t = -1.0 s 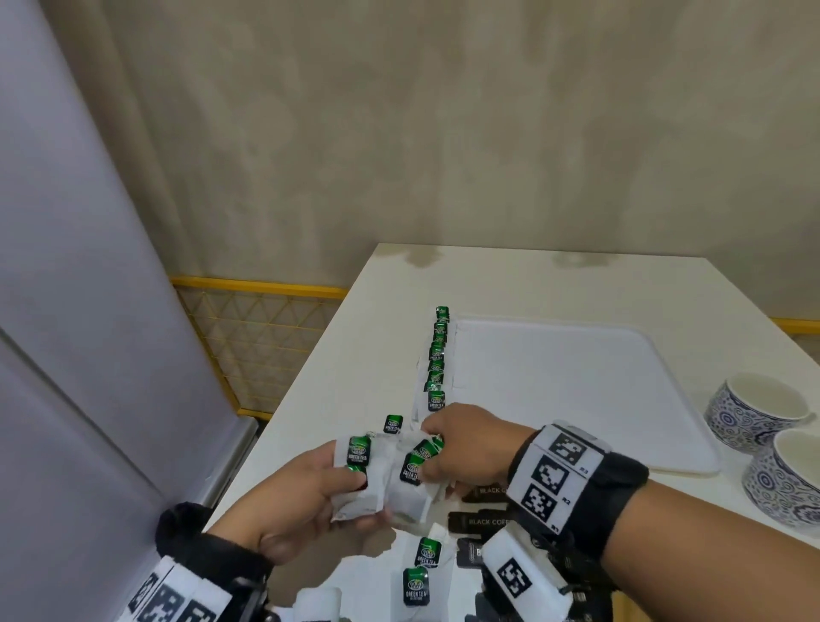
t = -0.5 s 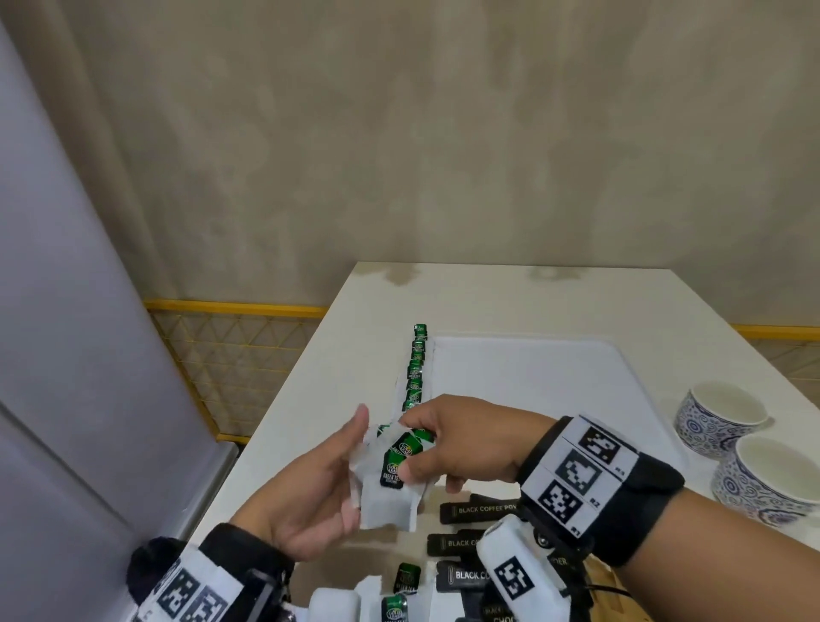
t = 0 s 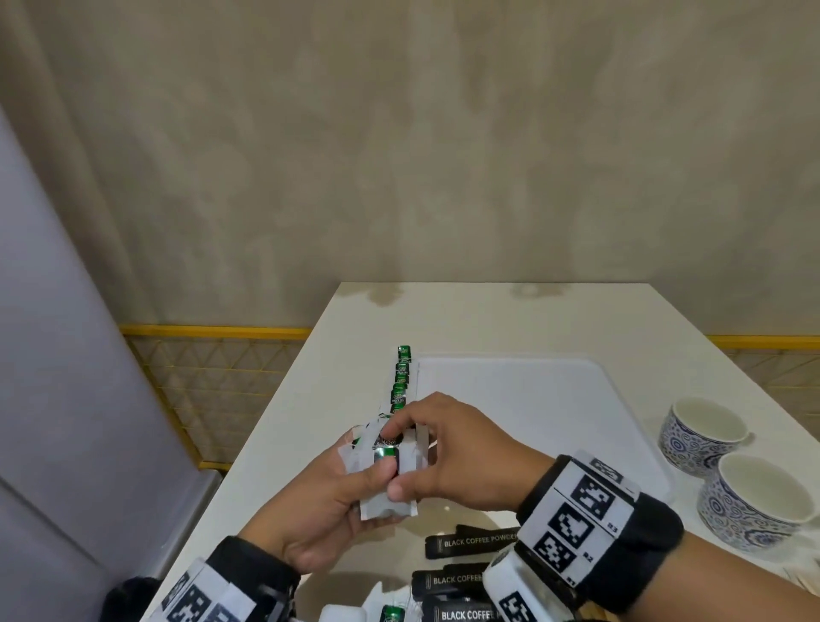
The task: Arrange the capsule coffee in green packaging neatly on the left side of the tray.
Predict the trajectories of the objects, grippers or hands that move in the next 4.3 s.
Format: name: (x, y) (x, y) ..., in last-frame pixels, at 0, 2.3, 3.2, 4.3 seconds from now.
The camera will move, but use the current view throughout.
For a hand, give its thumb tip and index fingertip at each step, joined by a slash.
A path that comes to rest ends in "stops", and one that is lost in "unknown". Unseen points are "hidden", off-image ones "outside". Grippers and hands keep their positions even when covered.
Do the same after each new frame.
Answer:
bunch of green-tagged white sachets: (386, 472) (350, 407) (367, 377) (345, 395)
green-tagged white sachet: hidden (357, 398) (380, 374) (430, 362)
left hand: (409, 471)/(412, 433) (363, 410)/(368, 405) (389, 380)/(387, 352) (364, 389)/(367, 384)
right hand: (385, 489)/(378, 433) (433, 350)/(439, 347) (381, 381)/(388, 360) (442, 361)/(451, 364)

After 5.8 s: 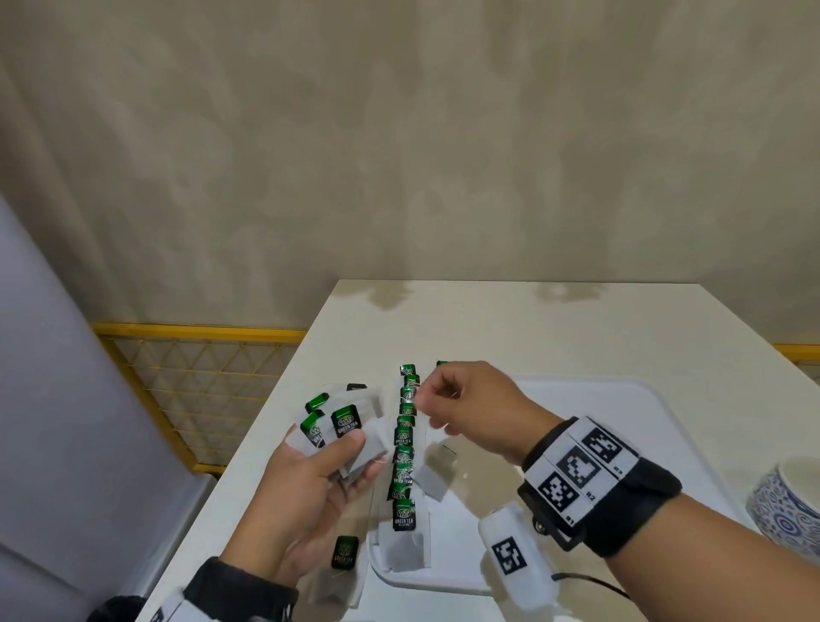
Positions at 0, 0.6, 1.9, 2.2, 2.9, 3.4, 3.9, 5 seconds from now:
bunch of green-tagged white sachets: (337, 436) (336, 443) (331, 452) (327, 453) (349, 446) (345, 443) (341, 456) (332, 460)
green-tagged white sachet: (434, 471) (432, 470) (447, 392) (444, 403) (445, 393) stops
green-tagged white sachet: (352, 433) (349, 443) (347, 453) (342, 455) (370, 445) (398, 443) (452, 411) hidden
left hand: (363, 436)/(362, 401) (359, 445)/(356, 414) (358, 456)/(353, 425) (353, 456)/(350, 428) (370, 463)/(370, 421) (381, 444)/(385, 409) (359, 450)/(367, 434) (349, 452)/(355, 430)
right hand: (415, 396)/(421, 405) (435, 478)/(427, 442) (453, 389)/(462, 398) (450, 401)/(461, 402) (421, 388)/(437, 397) (401, 449)/(434, 447) (462, 410)/(478, 429) (412, 434)/(402, 418)

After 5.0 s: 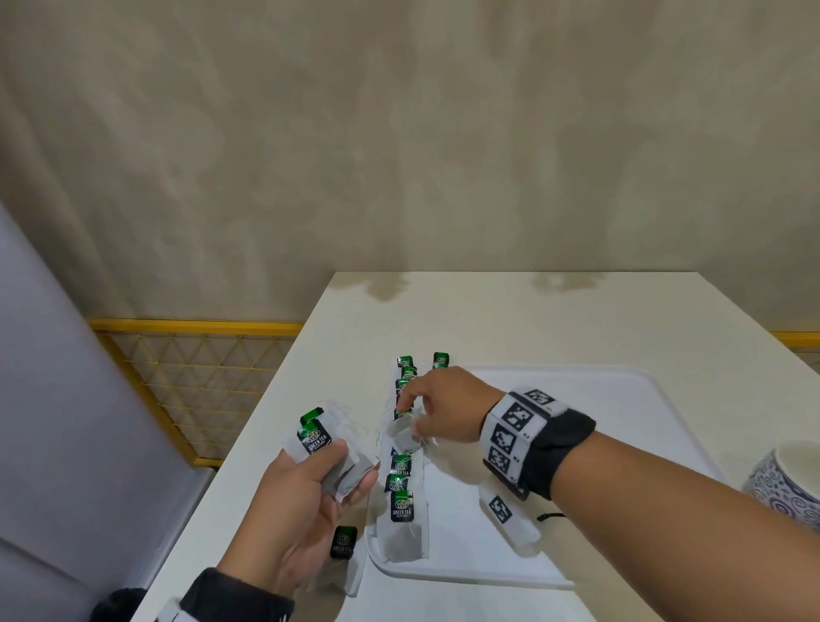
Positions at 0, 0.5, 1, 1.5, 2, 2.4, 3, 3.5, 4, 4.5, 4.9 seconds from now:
bunch of green-tagged white sachets: (329, 451) (329, 449) (332, 455) (328, 454) (329, 454) (343, 448) (377, 451) (345, 461) (346, 461) (349, 463) (359, 459)
green-tagged white sachet: (405, 432) (446, 407) (481, 434) (443, 417) stops
green-tagged white sachet: (323, 449) (321, 451) (322, 457) (324, 450) (322, 448) (337, 442) (378, 454) (431, 433) (447, 426) (444, 431) (444, 423)
left hand: (346, 444)/(352, 422) (349, 442)/(356, 426) (350, 447)/(359, 430) (347, 449)/(353, 429) (343, 450)/(347, 429) (355, 452)/(367, 424) (408, 469)/(408, 409) (359, 462)/(371, 431) (356, 468)/(366, 430) (358, 470)/(369, 430) (368, 465)/(380, 429)
right hand: (409, 425)/(399, 410) (444, 400)/(436, 385) (482, 410)/(482, 408) (455, 402)/(447, 402) (459, 391)/(455, 389) (416, 395)/(422, 387) (382, 440)/(395, 430) (439, 424)/(447, 415) (457, 426)/(463, 420) (458, 428)/(463, 424) (462, 425)/(465, 407)

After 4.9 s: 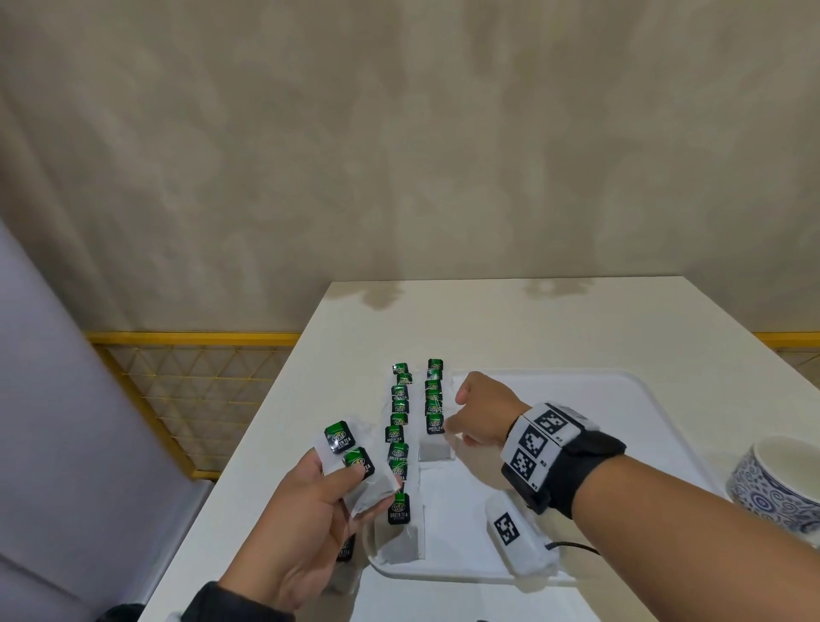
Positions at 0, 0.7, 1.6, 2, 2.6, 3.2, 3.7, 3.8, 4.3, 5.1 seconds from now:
bunch of green-tagged white sachets: (355, 463) (347, 444) (331, 459) (359, 458) (340, 465) (346, 470) (384, 470) (387, 474) (374, 477) (343, 477)
green-tagged white sachet: (366, 476) (401, 485) (437, 448) stops
green-tagged white sachet: hidden hidden (331, 453) (364, 458) (447, 460) (436, 466) hidden hidden hidden (439, 450)
green-tagged white sachet: hidden hidden hidden hidden hidden hidden hidden hidden (413, 470) (439, 484)
green-tagged white sachet: hidden hidden hidden hidden hidden hidden hidden hidden (379, 444) (344, 451)
green-tagged white sachet: hidden hidden hidden hidden hidden hidden hidden hidden (373, 485) (341, 487)
left hand: (364, 469)/(375, 434) (372, 440)/(383, 418) (341, 445)/(350, 443) (361, 456)/(376, 441) (344, 457)/(359, 444) (348, 462)/(363, 456) (385, 462)/(405, 455) (390, 469)/(408, 457) (375, 482)/(392, 465) (343, 482)/(361, 463)
right hand: (456, 429)/(458, 410) (397, 473)/(410, 453) (451, 443)/(466, 445) (425, 428)/(445, 431) (454, 465)/(472, 473) (446, 468)/(468, 482) (406, 464)/(419, 472) (410, 464)/(426, 472) (426, 467)/(432, 455) (463, 489)/(471, 486)

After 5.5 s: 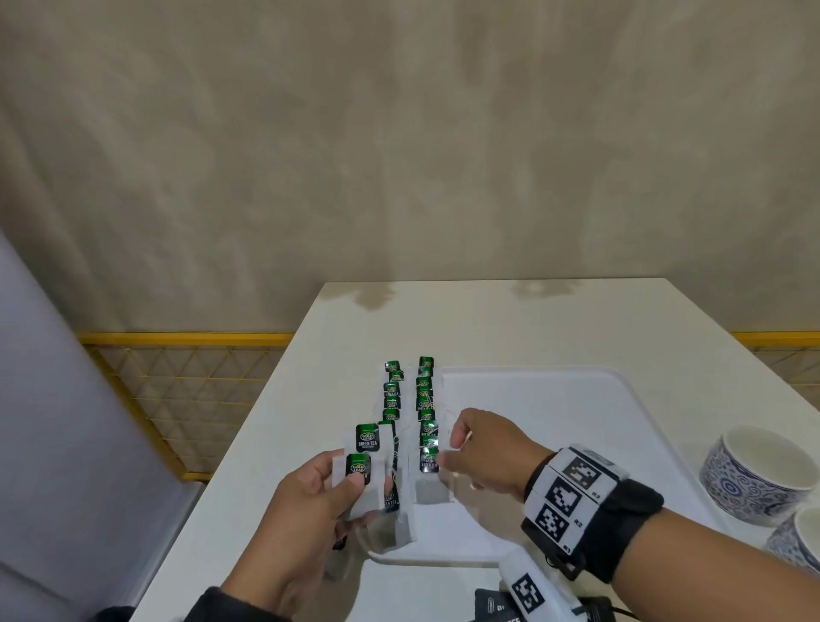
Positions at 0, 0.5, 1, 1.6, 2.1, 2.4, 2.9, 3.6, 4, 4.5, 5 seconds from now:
green-tagged white sachet: (368, 444) (445, 453) (428, 499) (435, 495) (429, 497) (428, 491) stops
green-tagged white sachet: (359, 482) (345, 483) (331, 487) (340, 493) (348, 498) (381, 488) (431, 511) (434, 535) stops
green-tagged white sachet: (337, 548) (337, 548) (337, 548) (337, 548) (337, 548) (337, 548) (337, 548) (336, 550) (329, 553) (333, 575) (297, 543)
green-tagged white sachet: hidden hidden hidden hidden hidden hidden hidden outside outside outside (432, 619)
green-tagged white sachet: hidden hidden hidden hidden hidden hidden hidden outside outside outside (427, 575)
left hand: (360, 478)/(374, 455) (344, 473)/(362, 466) (329, 478)/(344, 471) (337, 483)/(350, 479) (347, 487)/(356, 484) (378, 485)/(373, 484) (322, 505)/(324, 490) (322, 569)/(335, 565) (322, 560)/(307, 535) (327, 596)/(311, 595) (292, 537)/(302, 522)
right hand: (436, 455)/(454, 451) (452, 453)/(467, 467) (439, 503)/(457, 516) (449, 493)/(461, 495) (440, 503)/(453, 512) (408, 467)/(433, 484) (446, 519)/(467, 522) (442, 554)/(470, 555) outside outside outside/(417, 593)

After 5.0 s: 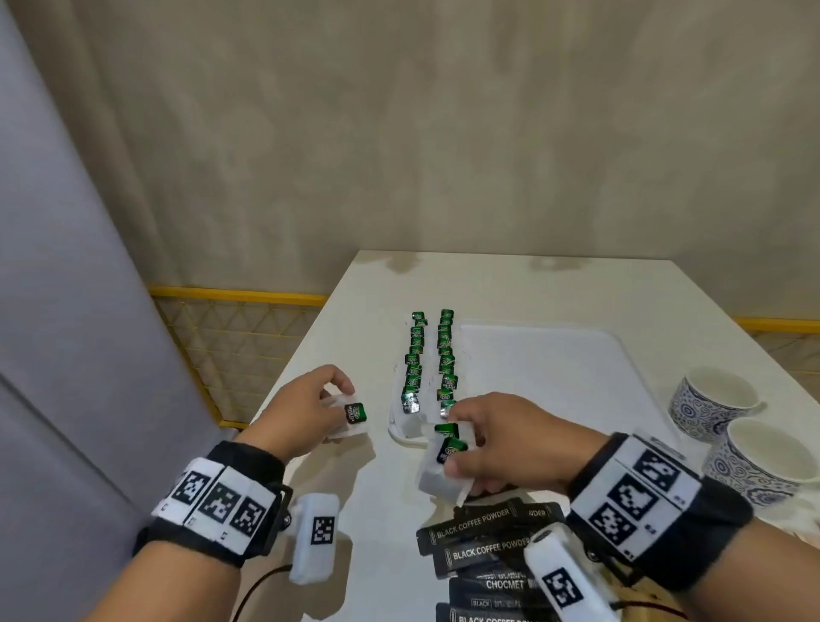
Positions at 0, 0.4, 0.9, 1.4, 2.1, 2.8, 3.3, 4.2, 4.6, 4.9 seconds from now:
green-tagged white sachet: (347, 418) (378, 407) (391, 431) (355, 418) (347, 428) (347, 431) (343, 435) (365, 422) (414, 406) (407, 403)
green-tagged white sachet: (445, 466) (440, 432) (430, 426) (475, 396) (413, 415) (415, 412) (414, 415) (420, 406) stops
green-tagged white sachet: (443, 435) (434, 402) (407, 412) (360, 393) (352, 403) (351, 407) (347, 410) (369, 394) (423, 376) (450, 392)
left hand: (345, 409)/(354, 397) (362, 405)/(378, 395) (392, 427)/(393, 428) (345, 400)/(351, 404) (338, 407)/(343, 413) (337, 414)/(340, 418) (334, 418)/(336, 420) (356, 401)/(361, 406) (407, 382)/(412, 390) (393, 404)/(399, 395)
right hand: (439, 465)/(437, 437) (439, 421)/(439, 419) (436, 400)/(446, 404) (486, 382)/(485, 381) (426, 401)/(420, 396) (408, 422)/(422, 392) (410, 416)/(411, 399) (406, 347)/(413, 360) (422, 388)/(445, 386) (454, 403)/(471, 404)

